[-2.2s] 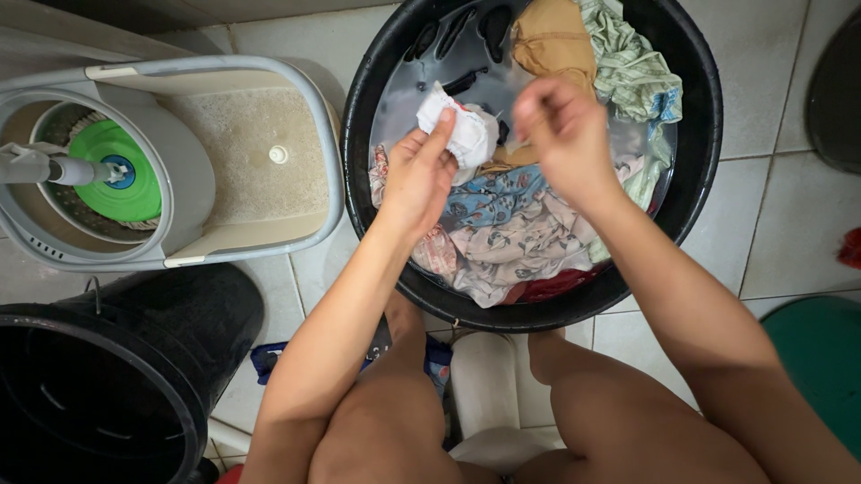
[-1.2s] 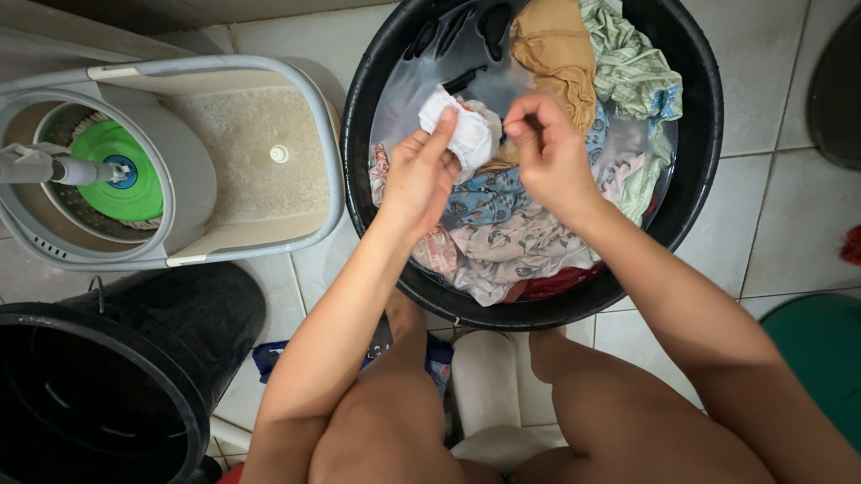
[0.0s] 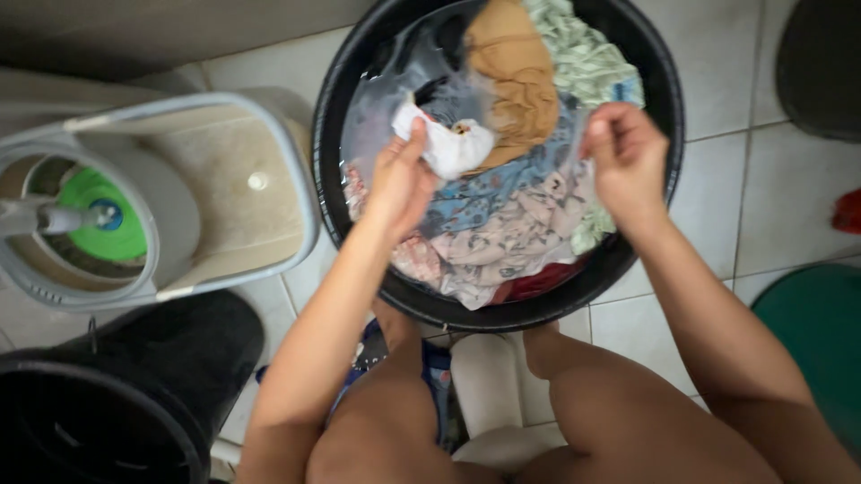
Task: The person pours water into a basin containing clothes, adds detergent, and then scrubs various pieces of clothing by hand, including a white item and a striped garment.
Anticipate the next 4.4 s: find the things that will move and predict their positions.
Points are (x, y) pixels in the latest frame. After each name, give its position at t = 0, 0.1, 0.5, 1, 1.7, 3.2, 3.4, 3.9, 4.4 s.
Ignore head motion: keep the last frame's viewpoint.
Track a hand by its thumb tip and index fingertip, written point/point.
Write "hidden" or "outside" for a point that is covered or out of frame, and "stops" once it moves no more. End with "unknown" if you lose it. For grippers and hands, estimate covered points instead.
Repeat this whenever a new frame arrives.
small white garment with red trim: (448, 144) (441, 143) (435, 136) (435, 136) (435, 136) (420, 158) (417, 145) (397, 164) (423, 144)
left hand: (415, 125)/(426, 124) (433, 120)/(420, 109) (571, 140)/(580, 137) (681, 140)/(688, 146) (670, 151)/(679, 148) (414, 166)/(409, 147) (416, 154)/(408, 144) (387, 137)/(380, 149) (413, 141)/(419, 143)
right hand: (595, 121)/(593, 123) (659, 114)/(657, 118) (711, 145)/(707, 145) (699, 135)/(684, 129) (690, 139)/(673, 129) (442, 138)/(445, 125) (461, 129)/(441, 104) (447, 140)/(440, 120) (461, 96)/(466, 87)

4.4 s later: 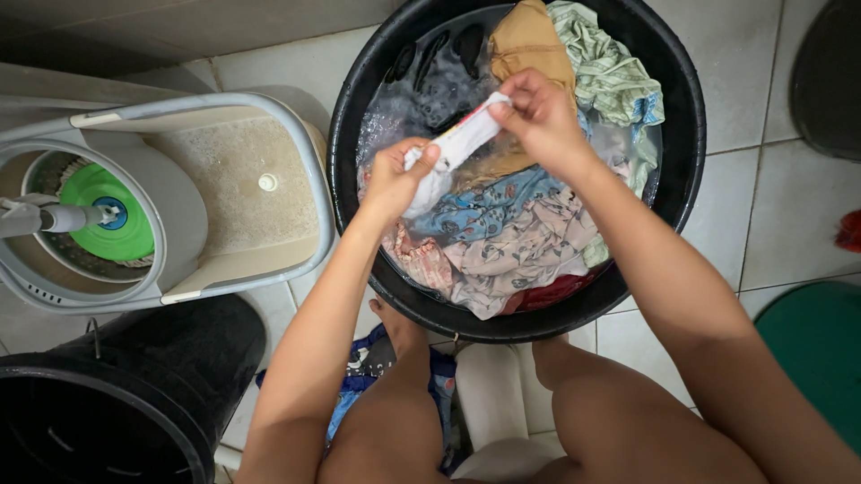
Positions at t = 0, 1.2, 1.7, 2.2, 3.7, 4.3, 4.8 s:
small white garment with red trim: (448, 152) (467, 142) (470, 143) (473, 141) (475, 143) (482, 145) (488, 158)
left hand: (438, 149)/(442, 151) (464, 140)/(475, 137) (468, 144)/(478, 138) (477, 145)/(486, 143) (475, 147)/(482, 142) (484, 155)/(489, 153) (488, 156)/(494, 157)
right hand: (492, 106)/(496, 96) (493, 155)/(496, 142) (507, 154)/(512, 141) (497, 155)/(506, 143) (500, 151)/(505, 141) (529, 115)/(523, 123) (542, 100)/(532, 107)

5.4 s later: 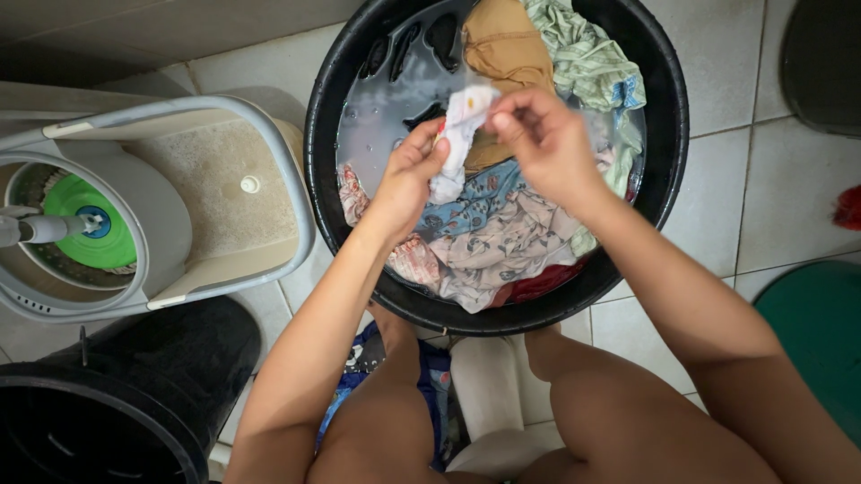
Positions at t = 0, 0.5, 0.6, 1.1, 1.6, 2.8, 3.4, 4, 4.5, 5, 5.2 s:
small white garment with red trim: (456, 141) (461, 148) (444, 138) (441, 154) (458, 162) (457, 163) (469, 159) stops
left hand: (448, 139)/(460, 120) (446, 135)/(463, 148) (425, 120)/(439, 124) (437, 151)/(433, 139) (456, 153)/(467, 136) (465, 154)/(475, 140) (476, 154)/(484, 145) (489, 153)/(494, 148) (487, 151)/(496, 143) (477, 152)/(486, 141) (477, 153)/(487, 145)
right hand: (496, 119)/(497, 113) (498, 99)/(490, 102) (506, 86)/(501, 88) (471, 124)/(476, 117) (514, 135)/(515, 127) (524, 116)/(521, 115) (511, 149)/(512, 136) (507, 139)/(510, 130) (505, 140)/(512, 127) (526, 127)/(527, 123) (510, 140)/(514, 128)

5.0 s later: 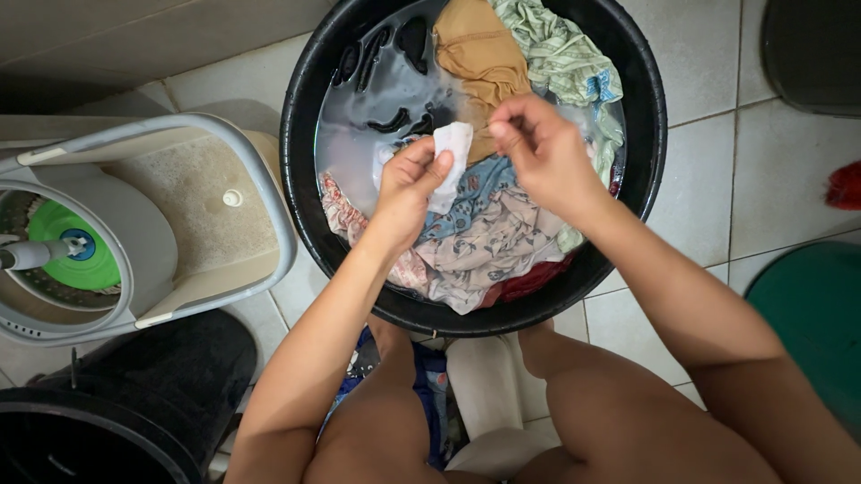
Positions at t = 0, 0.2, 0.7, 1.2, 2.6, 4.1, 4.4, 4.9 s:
small white garment with red trim: (444, 165) (443, 167) (444, 168) (445, 167) (443, 165) (447, 157) (443, 161) (388, 163)
left hand: (450, 157)/(459, 145) (450, 158)/(460, 149) (452, 159)/(463, 150) (451, 160)/(462, 149) (448, 156)/(461, 140) (458, 151)/(468, 137) (448, 150)/(460, 137) (456, 136)/(452, 111)
right hand: (495, 130)/(497, 125) (479, 144)/(482, 131) (491, 127)/(491, 125) (475, 141)/(481, 128) (514, 108)/(519, 102) (478, 155)/(484, 142) (514, 118)/(518, 113) (627, 96)/(627, 101)

